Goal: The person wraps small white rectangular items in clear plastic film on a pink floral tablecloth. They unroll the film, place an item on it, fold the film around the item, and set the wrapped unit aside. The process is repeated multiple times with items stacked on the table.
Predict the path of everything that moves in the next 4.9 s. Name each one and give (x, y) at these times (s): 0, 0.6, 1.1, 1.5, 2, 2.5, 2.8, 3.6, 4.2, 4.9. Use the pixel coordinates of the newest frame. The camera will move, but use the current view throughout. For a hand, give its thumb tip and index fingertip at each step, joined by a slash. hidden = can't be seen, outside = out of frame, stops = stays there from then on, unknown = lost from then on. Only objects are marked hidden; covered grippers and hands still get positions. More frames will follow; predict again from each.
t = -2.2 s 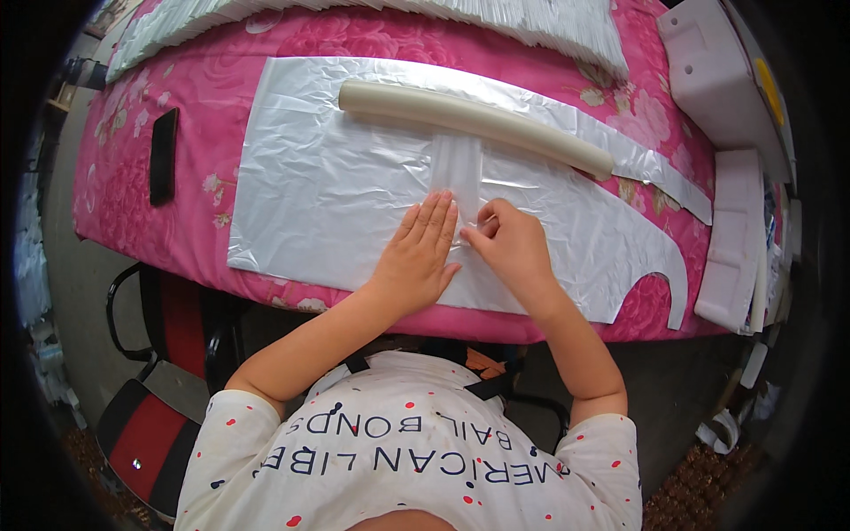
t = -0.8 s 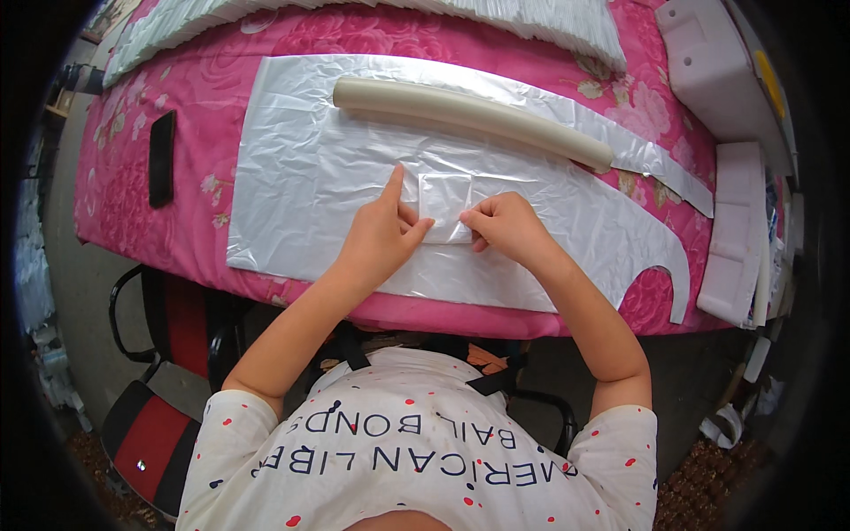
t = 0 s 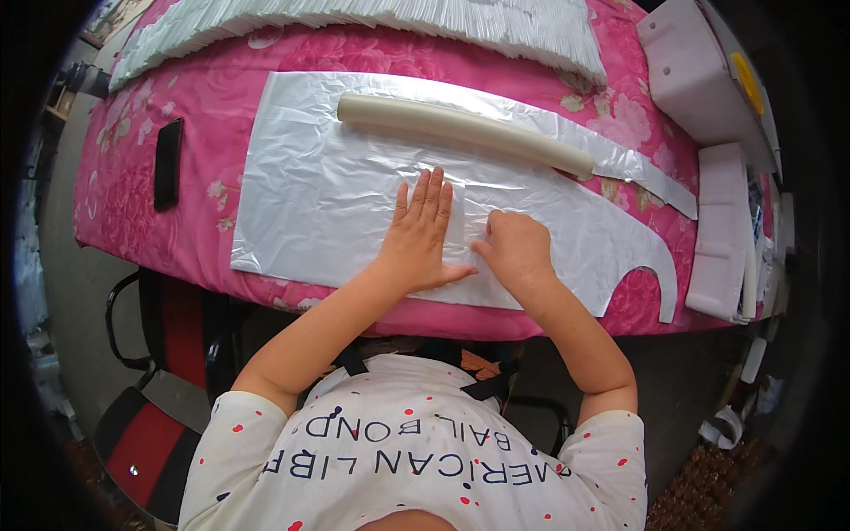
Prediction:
cream plastic tube: (467, 127) (467, 127) (467, 127) (467, 127) (475, 133) (463, 168) (492, 229) (514, 233) stops
white plastic apron: (448, 216) (386, 297) (450, 257) (627, 114) stops
white plastic apron: (369, 192) (369, 192) (369, 192) (369, 192) (369, 192) (463, 210) (444, 183) (430, 190) (454, 193) (412, 189)
left hand: (471, 267)/(447, 183) (345, 330)/(358, 324) (383, 326)/(387, 302) (396, 317)/(405, 290) (411, 201)/(430, 171) (436, 171)/(462, 145) (490, 227)/(506, 220) (503, 227)/(523, 218) (500, 264)/(498, 256) (289, 189)/(292, 183)
right hand: (477, 243)/(492, 233) (353, 297)/(361, 240) (460, 263)/(462, 259) (631, 116)/(641, 114) (588, 177)/(586, 159) (696, 197)/(704, 191) (557, 248)/(568, 215) (662, 286)/(666, 279) (474, 318)/(482, 291) (487, 342)/(497, 340)

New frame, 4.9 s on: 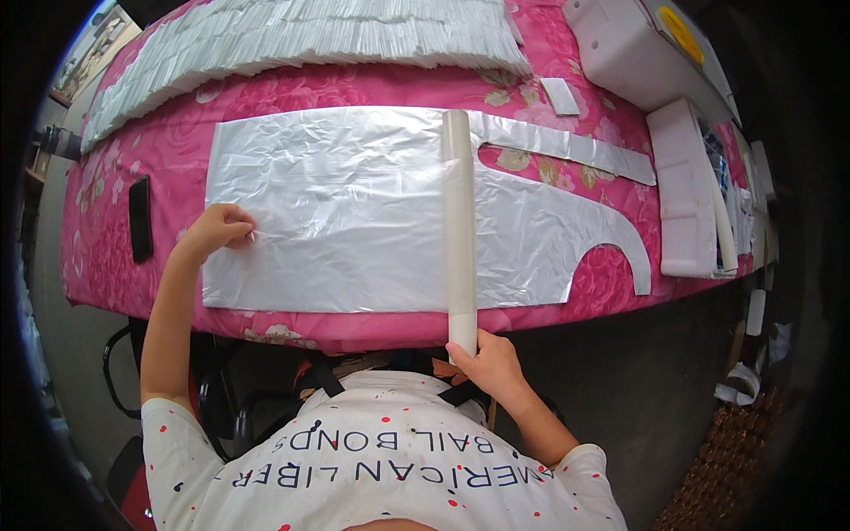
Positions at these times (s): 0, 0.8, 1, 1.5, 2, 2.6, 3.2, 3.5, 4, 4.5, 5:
white plastic apron: (365, 212) (373, 209) (373, 209) (375, 205) (377, 199) (366, 196) (341, 191) (346, 190) (346, 184) (359, 188) (327, 191)
left hand: (246, 229)/(249, 223) (440, 248)/(445, 209) (440, 250)/(442, 210) (440, 249)/(441, 211) (439, 251)/(441, 212) (447, 250)/(448, 211) (426, 154)/(434, 128) (446, 154)/(447, 138) (439, 153)/(447, 131) (450, 161)/(460, 136) (399, 159)/(405, 122)
right hand: (449, 346)/(462, 343) (447, 351)/(459, 351) (447, 344)/(461, 352) (472, 148)/(461, 171) (615, 97)/(602, 78) (234, 246)/(228, 214) (502, 166)/(495, 137) (579, 148)/(580, 137) (503, 181)/(496, 140) (620, 196)/(626, 192) (467, 279)/(464, 228)

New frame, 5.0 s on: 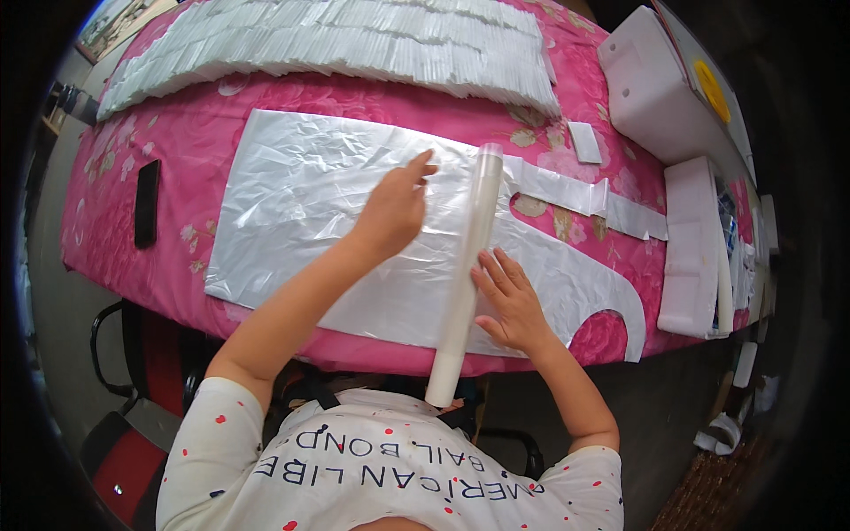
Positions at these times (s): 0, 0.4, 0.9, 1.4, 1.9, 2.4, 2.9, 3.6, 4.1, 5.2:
cream plastic tube: (467, 272) (319, 243) (247, 231) (298, 224) (466, 288) (438, 262) (416, 261) (360, 298) (351, 301) (419, 314)
white plastic apron: (339, 212) (291, 217) (250, 230) (307, 205) (477, 261) (449, 236) (431, 231) (374, 278) (365, 278) (416, 241)
white plastic apron: hidden (416, 234) (416, 234) (416, 234) (396, 232) (341, 222) stops
left hand: (415, 189)/(427, 152) (239, 265)/(232, 232) (267, 325)/(218, 285) (261, 323)/(266, 285) (249, 163)/(238, 161) (315, 241)/(305, 213) (389, 368)/(404, 342) (316, 373)/(346, 367) (301, 371)/(340, 372) (327, 332)/(343, 293)
right hand: (468, 319)/(471, 267) (315, 307)/(294, 265) (228, 218)/(222, 179) (295, 181)/(293, 160) (471, 270)/(458, 243) (428, 241)/(433, 221) (411, 228)/(419, 203) (484, 180)/(481, 175) (426, 190)/(425, 197) (474, 147)/(472, 148)

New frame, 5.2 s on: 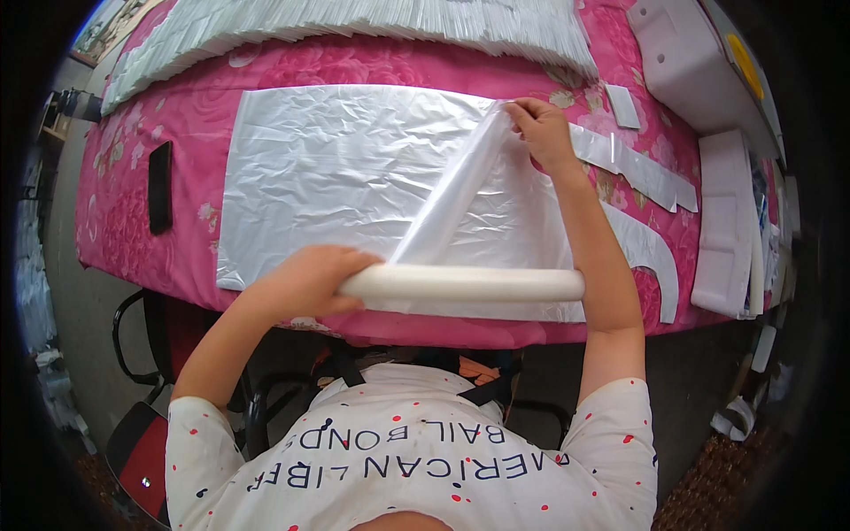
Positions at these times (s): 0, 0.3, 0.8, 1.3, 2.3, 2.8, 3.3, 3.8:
cream plastic tube: (458, 284) (418, 246) (413, 251) (562, 189) (448, 143) stops
white plastic apron: (452, 206) (439, 200) (436, 192) (431, 213) (420, 246) (423, 264) (432, 204) (434, 203)
left hand: (361, 308)/(376, 265) (409, 333)/(432, 283) (424, 357)/(434, 301) (415, 350)/(435, 296) (398, 345)/(423, 326) (402, 312)/(414, 261) (428, 285)/(428, 229) (417, 269)/(430, 221)
right hand: (510, 107)/(507, 108) (487, 109)/(484, 111) (434, 254)/(431, 207) (568, 220)/(573, 185) (465, 267)/(431, 241) (442, 282)/(432, 264) (442, 236)/(447, 248) (451, 240)/(438, 211)

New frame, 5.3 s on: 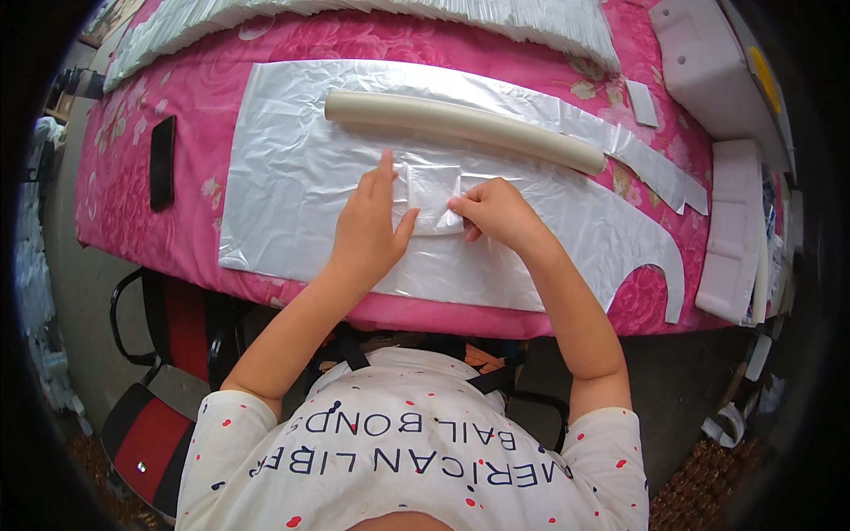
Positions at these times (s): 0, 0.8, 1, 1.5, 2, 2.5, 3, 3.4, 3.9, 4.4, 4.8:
cream plastic tube: (466, 123) (466, 123) (466, 123) (466, 123) (466, 123) (457, 127) (480, 204) (508, 222) (517, 225) stops
white plastic apron: (433, 200) (443, 200) (425, 282) (458, 296) (637, 101) stops
white plastic apron: (339, 186) (339, 186) (339, 186) (339, 186) (339, 186) (339, 186) (339, 186) (483, 192) (542, 217) (462, 191) (454, 197)
left hand: (415, 213)/(394, 157) (465, 254)/(437, 169) (416, 313)/(425, 249) (426, 331)/(443, 276) (422, 324)/(424, 247) (441, 300)/(458, 239) (493, 276)/(503, 215) (515, 290)/(535, 237) (527, 293)/(546, 231) (452, 239)/(453, 222) (471, 253)/(472, 247)
right hand: (453, 203)/(463, 222) (476, 244)/(489, 238) (473, 305)/(480, 295) (490, 280)/(485, 267) (658, 110)/(655, 99) (539, 163)/(540, 124) (520, 274)/(525, 239) (666, 272)/(675, 261) (648, 269)/(651, 268) (507, 295)/(527, 266) (526, 271)/(528, 259)

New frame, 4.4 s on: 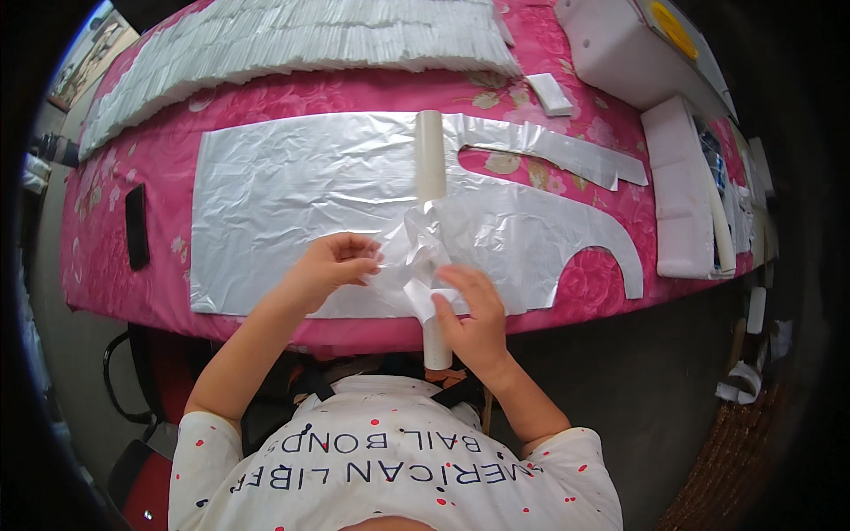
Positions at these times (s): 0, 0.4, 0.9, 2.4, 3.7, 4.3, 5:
white plastic apron: (359, 212) (343, 220) (360, 216) (354, 201) (364, 193) (297, 197) (344, 205)
left hand: (377, 260)/(379, 246) (399, 271)/(402, 266) (395, 263)/(399, 266) (419, 272)/(420, 224) (418, 271)/(418, 226) (404, 256)/(408, 209) (388, 125)/(396, 130)
right hand: (433, 300)/(444, 269) (454, 277)/(454, 266) (663, 256)/(670, 252) (436, 301)/(458, 311) (267, 149)/(267, 114) (240, 313)/(213, 260) (441, 291)/(433, 245)

